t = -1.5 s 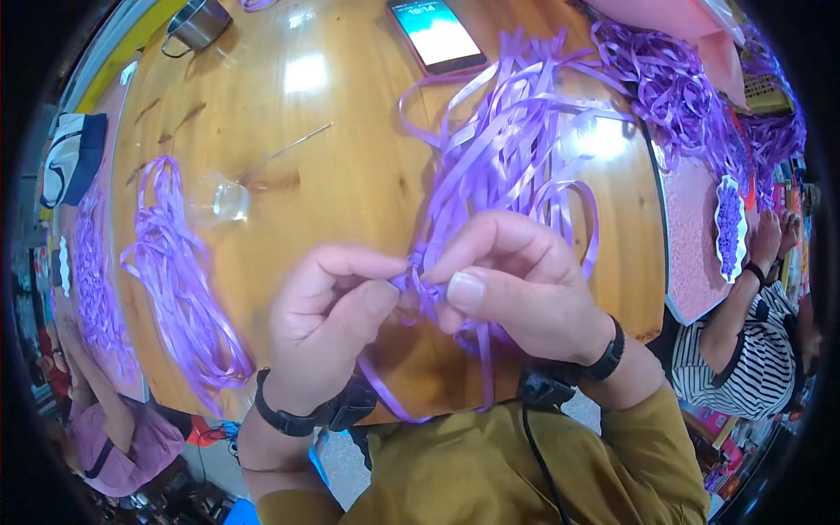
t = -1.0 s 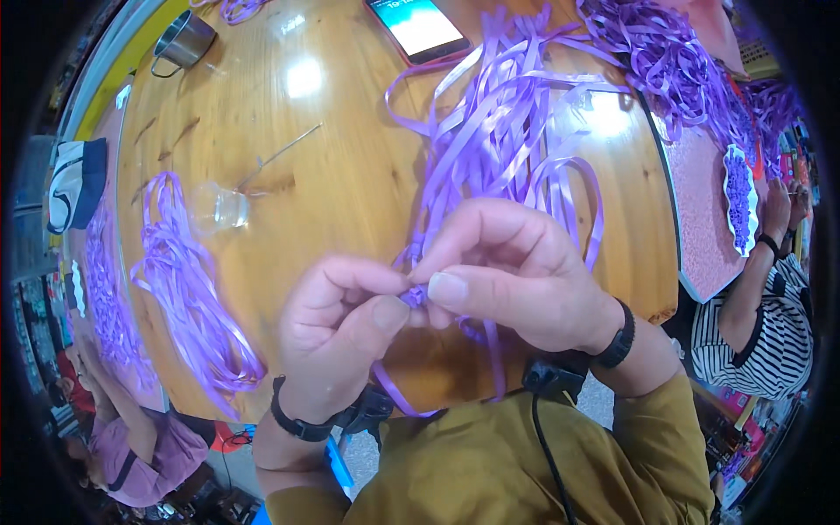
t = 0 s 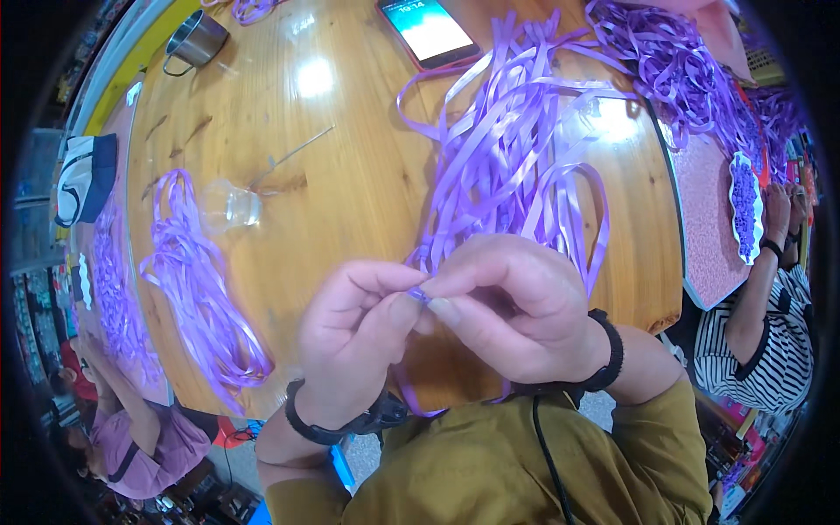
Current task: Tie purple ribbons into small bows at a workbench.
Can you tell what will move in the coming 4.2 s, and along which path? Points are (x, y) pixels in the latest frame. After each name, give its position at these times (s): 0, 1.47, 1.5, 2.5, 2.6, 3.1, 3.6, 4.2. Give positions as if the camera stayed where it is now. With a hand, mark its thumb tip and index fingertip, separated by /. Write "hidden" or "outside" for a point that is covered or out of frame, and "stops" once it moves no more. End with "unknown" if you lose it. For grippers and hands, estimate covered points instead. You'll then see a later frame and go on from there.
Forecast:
purple satin ribbon: (417, 297) (427, 316) (427, 316) (441, 353) (440, 347) (434, 338) stops
left hand: (397, 304)/(404, 281) (404, 331)/(405, 304) (407, 332)/(407, 305) (435, 353)/(430, 339) (431, 354)/(422, 330) (420, 347)/(419, 318) (425, 340)/(426, 314) (432, 338)/(421, 320)
right hand: (448, 300)/(439, 289) (454, 304)/(438, 291) (452, 307)/(441, 295) (452, 329)/(454, 363) (456, 315)/(463, 364) (460, 309)/(469, 368) (458, 294)/(474, 358) (455, 300)/(472, 359)

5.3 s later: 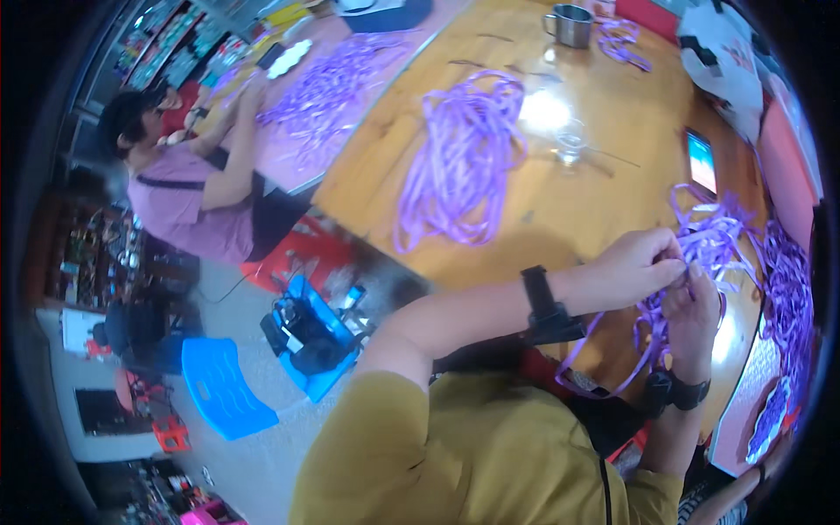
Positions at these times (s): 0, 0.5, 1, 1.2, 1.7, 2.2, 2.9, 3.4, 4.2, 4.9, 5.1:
purple satin ribbon: (643, 328) (639, 347) (634, 339) (593, 352) (606, 230) hidden hidden hidden hidden hidden hidden
purple satin ribbon: hidden hidden hidden hidden hidden hidden hidden (683, 264) (679, 215) (678, 254) (676, 258)
left hand: (679, 267)/(675, 264) (676, 304)/(664, 295) (645, 304)/(643, 281) (611, 284)/(610, 255) (429, 41)/(444, 24) (478, 89)/(471, 64) (698, 269)/(694, 259) (687, 225)/(687, 235) (535, 161)/(542, 162) (589, 150)/(575, 134) (581, 149)/(563, 135)
right hand: (699, 265)/(690, 287) (696, 276)/(684, 285) (689, 269)/(677, 285) (692, 271)/(688, 284) (679, 299)/(666, 296) (625, 370)/(600, 341) (637, 386)/(620, 389) (697, 287)/(682, 267) (745, 256)/(754, 244) (685, 268)/(669, 265) (684, 271)/(668, 278)

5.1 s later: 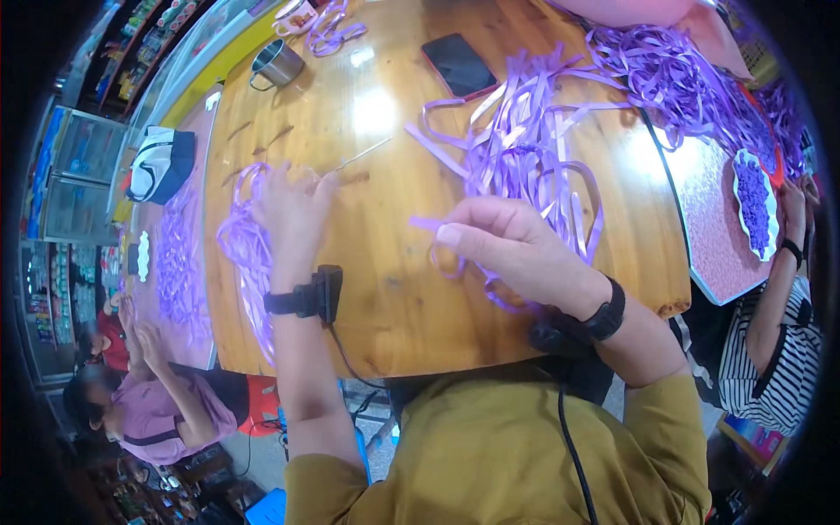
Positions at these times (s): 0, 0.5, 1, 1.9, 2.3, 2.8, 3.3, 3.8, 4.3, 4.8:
purple satin ribbon: (430, 226) (440, 234) (437, 229) (445, 254) (442, 246) (443, 241) (434, 235) (442, 237) (439, 249) (439, 263)
left hand: (327, 181)/(309, 183) (426, 241)/(429, 214) (425, 245)/(433, 220) (433, 256)/(437, 244) (425, 249)/(425, 236) (436, 244)/(435, 252) (420, 239)/(431, 237) (430, 239)/(436, 251) (423, 249)/(438, 246) (425, 253)/(435, 252)
right hand: (448, 230)/(444, 249) (450, 241)/(441, 257) (449, 236)/(449, 255) (451, 237)/(441, 244) (455, 240)/(447, 251) (454, 244)/(450, 248) (450, 246)/(444, 245) (456, 246)/(451, 228) (457, 255)/(446, 241) (457, 261)/(444, 252)

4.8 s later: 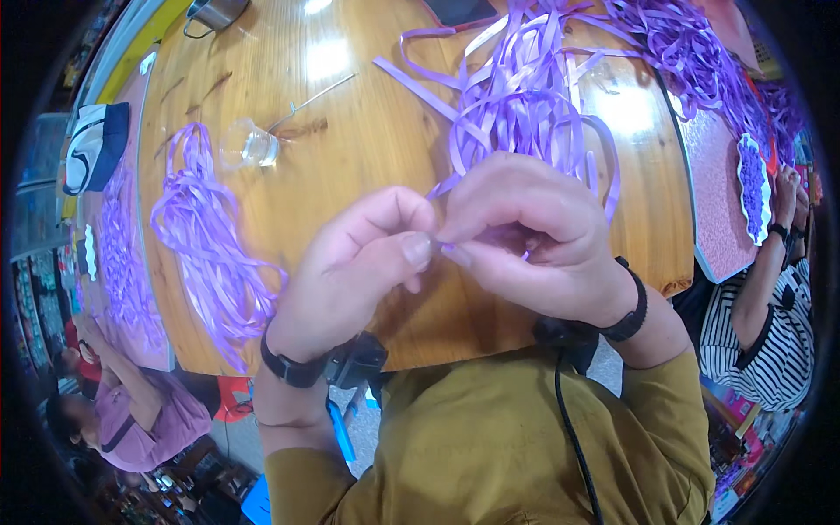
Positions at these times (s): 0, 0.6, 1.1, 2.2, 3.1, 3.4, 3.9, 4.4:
purple satin ribbon: (446, 247) (433, 246) (444, 249) (453, 235) (448, 234) (459, 237) (476, 233) (633, 369)
left hand: (425, 234)/(437, 229) (430, 257)/(425, 235) (433, 261)/(428, 236) (433, 241)/(438, 218) (409, 235)/(408, 229) (429, 243)/(446, 210) (454, 252)/(464, 213) (462, 375)/(469, 346)
right hand: (469, 242)/(456, 234) (468, 248)/(456, 241) (471, 256)/(468, 242) (475, 228)/(473, 222) (472, 246)/(466, 231) (474, 242)/(473, 237) (493, 236)/(501, 231) unknown

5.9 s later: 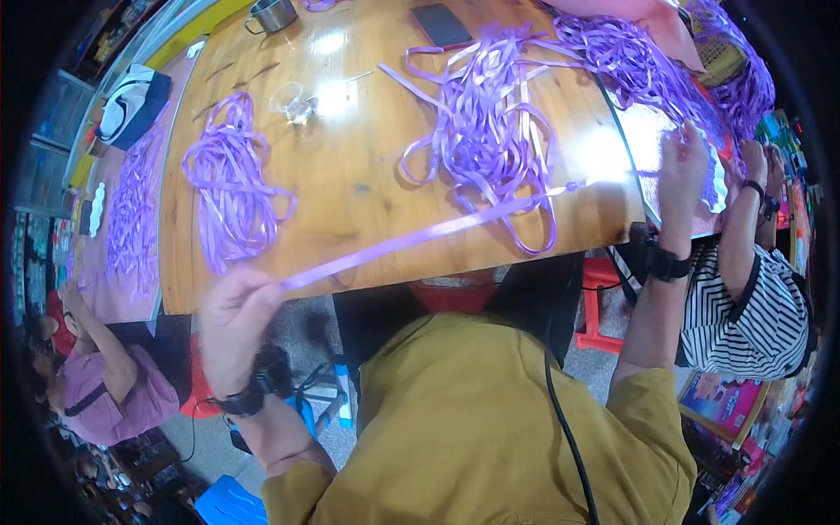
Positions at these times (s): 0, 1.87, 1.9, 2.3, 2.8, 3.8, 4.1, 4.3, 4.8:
purple satin ribbon: (440, 230) (530, 225) (530, 225) (539, 223) (546, 226) (550, 224) (552, 222) (551, 224) (535, 236)
left hand: (277, 288)/(279, 288) (431, 281)/(433, 266) (431, 275)/(435, 262) (446, 282)/(446, 289) (456, 308)/(460, 293) (460, 299)/(463, 281) (463, 292)/(471, 271) (463, 297)/(470, 278) (449, 304)/(451, 292)
right hand: (674, 136)/(691, 122) (450, 291)/(451, 278) (454, 287)/(454, 274) (470, 287)/(464, 267) (488, 298)/(479, 288) (490, 289)/(490, 279) (496, 283)/(499, 278) (494, 286)/(496, 279) (478, 310)/(475, 296)

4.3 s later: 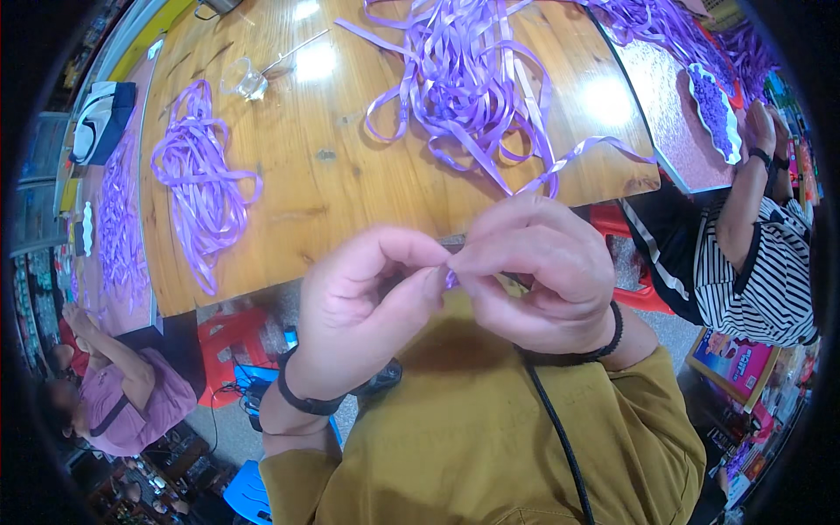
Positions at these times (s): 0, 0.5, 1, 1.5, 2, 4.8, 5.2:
purple satin ribbon: (541, 181) (521, 197) (519, 202) (522, 203) (530, 201) (466, 275) (530, 330)
left hand: (434, 279)/(442, 255) (419, 287)/(419, 273) (412, 285)/(406, 276) (406, 284)/(398, 273) (388, 291)/(402, 278) (222, 292)/(225, 279) (252, 284)/(260, 277)
right hand: (473, 263)/(468, 260) (456, 291)/(447, 279) (443, 284)/(436, 272) (447, 290)/(447, 275) (441, 304)/(442, 292) unknown

